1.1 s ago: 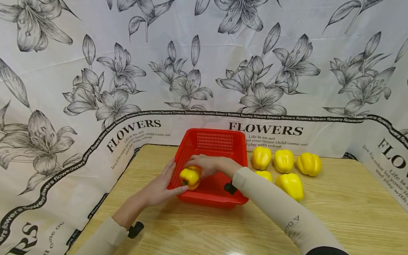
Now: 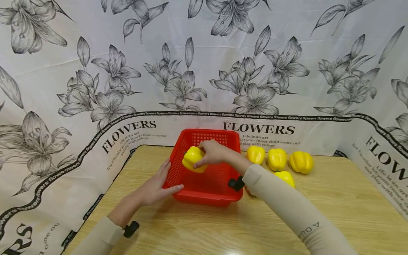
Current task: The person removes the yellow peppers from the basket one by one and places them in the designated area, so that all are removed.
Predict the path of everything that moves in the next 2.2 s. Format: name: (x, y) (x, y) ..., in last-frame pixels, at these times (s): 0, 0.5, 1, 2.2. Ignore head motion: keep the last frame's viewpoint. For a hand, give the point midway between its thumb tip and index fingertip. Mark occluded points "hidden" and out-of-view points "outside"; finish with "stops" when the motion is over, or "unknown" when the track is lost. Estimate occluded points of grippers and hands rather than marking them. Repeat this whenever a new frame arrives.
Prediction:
yellow bell pepper: (194, 159) (210, 146) (235, 151) hidden
right hand: (203, 160) (217, 147) (242, 143) unknown

